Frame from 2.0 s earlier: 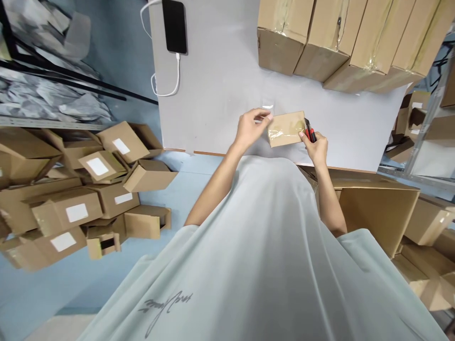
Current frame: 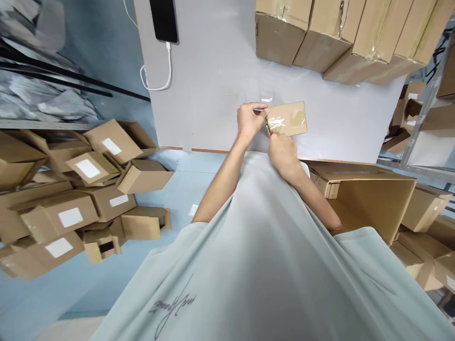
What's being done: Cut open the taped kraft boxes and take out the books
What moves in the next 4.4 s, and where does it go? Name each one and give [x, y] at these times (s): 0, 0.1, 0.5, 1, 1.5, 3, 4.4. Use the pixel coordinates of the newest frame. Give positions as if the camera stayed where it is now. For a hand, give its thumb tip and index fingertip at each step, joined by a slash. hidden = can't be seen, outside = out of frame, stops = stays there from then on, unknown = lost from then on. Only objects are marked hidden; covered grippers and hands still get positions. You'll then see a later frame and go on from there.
small taped kraft box: [287, 119] [286, 120] [287, 119] [282, 117] [281, 118] [277, 121] [266, 134]
red and black utility knife: [269, 129] [280, 129] [323, 131] [317, 127] [312, 118] [330, 116] [316, 129]
left hand: [267, 111]/[269, 107] [266, 111]/[269, 107] [285, 115]/[285, 105] [301, 128]/[302, 119] [301, 127]/[302, 119] [290, 130]/[291, 120] [254, 141]/[251, 133]

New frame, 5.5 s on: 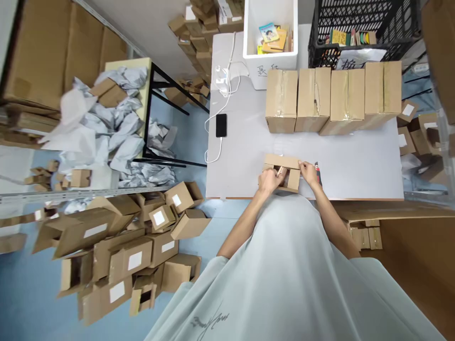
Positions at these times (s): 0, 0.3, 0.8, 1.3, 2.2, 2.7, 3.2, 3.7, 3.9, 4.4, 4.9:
small taped kraft box: [283, 174] [191, 205] stops
pink illustrated book: [281, 174] [267, 170] [254, 143] [244, 153] [216, 167] [233, 177] [220, 187] [228, 172] [231, 165] [242, 172] [234, 165]
left hand: [279, 176]/[278, 179] [253, 172]/[253, 178] [238, 165]/[248, 163] [229, 180]/[233, 175] [214, 198]/[207, 190] [205, 186]/[215, 179] [193, 183]/[206, 171] [214, 184]/[225, 177] [227, 189]/[232, 180] [217, 180]/[227, 178] [227, 189]/[232, 187]
right hand: [299, 162]/[301, 171] [303, 160]/[302, 163] [251, 159]/[260, 162] [235, 166]/[252, 159] [209, 185]/[226, 183] [229, 185]/[238, 183] [226, 194]/[230, 183] [230, 184]/[236, 173] [222, 186]/[233, 176] [240, 176]/[250, 168] [223, 184]/[231, 182]

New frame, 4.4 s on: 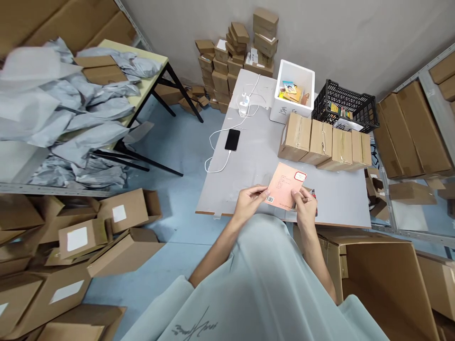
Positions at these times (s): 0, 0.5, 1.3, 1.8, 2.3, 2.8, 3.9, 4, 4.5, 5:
pink illustrated book: [285, 187] [282, 179] [275, 182] [278, 183] [278, 183] [280, 184] [278, 186] [279, 188] [275, 188] [273, 194]
left hand: [270, 190]/[270, 190] [280, 198]/[285, 197] [276, 190]/[273, 191] [280, 199]/[280, 190] [274, 193]/[272, 195] [279, 194]/[275, 183] [272, 187]/[276, 182] [273, 187]/[275, 183] [267, 182]/[270, 186] [276, 196]/[274, 189]
right hand: [292, 189]/[289, 184] [282, 193]/[278, 193] [297, 190]/[295, 180] [292, 195]/[285, 193] [296, 191]/[293, 183] [295, 194]/[286, 191] [304, 194]/[297, 187] [301, 195]/[296, 189] [298, 189]/[288, 188] [287, 195]/[285, 190]

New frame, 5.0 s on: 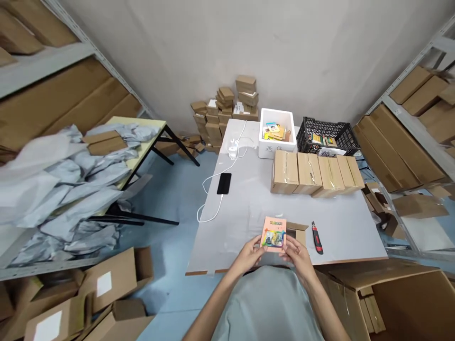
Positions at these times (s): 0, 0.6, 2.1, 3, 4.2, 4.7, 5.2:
small taped kraft box: [294, 234] [294, 234] [264, 238] [111, 329] outside outside hidden
pink illustrated book: [274, 234] [279, 131] stops
left hand: [271, 247]/[270, 236] [261, 197]/[258, 188] [233, 268]/[233, 264] outside unknown
right hand: [283, 244]/[282, 235] [318, 200]/[313, 196] [281, 245]/[281, 246] outside unknown

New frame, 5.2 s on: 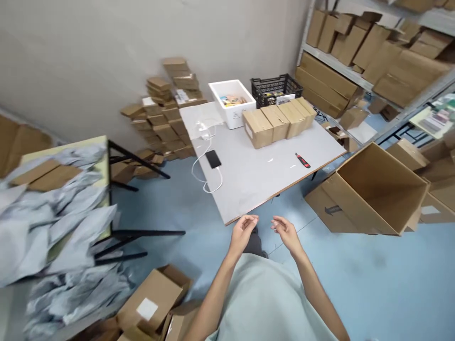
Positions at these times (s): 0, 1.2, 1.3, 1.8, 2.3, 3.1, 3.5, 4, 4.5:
larger taped kraft box with white labels: [304, 112] [304, 112] [298, 108] [299, 109] [321, 118] [267, 164] [266, 167] [272, 161] [271, 163]
left hand: [256, 219]/[253, 221] [305, 121]/[303, 127] [308, 118]/[306, 123] [316, 113]/[314, 119] [296, 127]/[293, 133] [246, 172]/[245, 172] [249, 178]/[252, 180] [260, 170]/[258, 174] [262, 181]/[258, 181]
right hand: [271, 221]/[270, 218] [300, 113]/[305, 111] [297, 115]/[304, 112] [300, 115]/[308, 112] [327, 129]/[336, 112] [289, 170]/[285, 150] [286, 169]/[282, 160] [284, 151]/[285, 156] [293, 158]/[292, 162]

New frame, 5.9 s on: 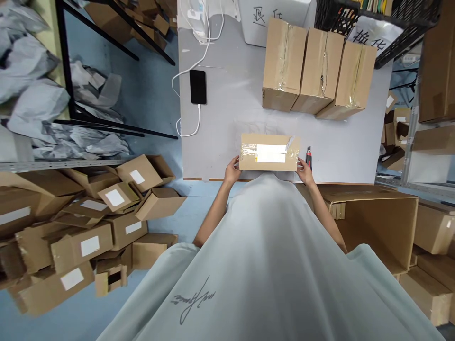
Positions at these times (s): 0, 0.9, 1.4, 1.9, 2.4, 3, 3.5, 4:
larger taped kraft box with white labels: [269, 152] [271, 143] [271, 143] [272, 150] [269, 151] [268, 147] [267, 149] [262, 151]
left hand: [245, 165]/[242, 156] [247, 154]/[241, 144] [248, 148]/[242, 142] [242, 148]/[240, 143] [243, 148]/[242, 146] [234, 147]/[241, 148] [238, 162]/[242, 155] [260, 90]/[246, 86]
right hand: [289, 167]/[292, 156] [296, 152]/[293, 147] [298, 150]/[297, 144] [301, 151]/[300, 146] [296, 150]/[291, 152] [301, 151]/[299, 159] [289, 163]/[292, 164] [339, 114]/[352, 120]

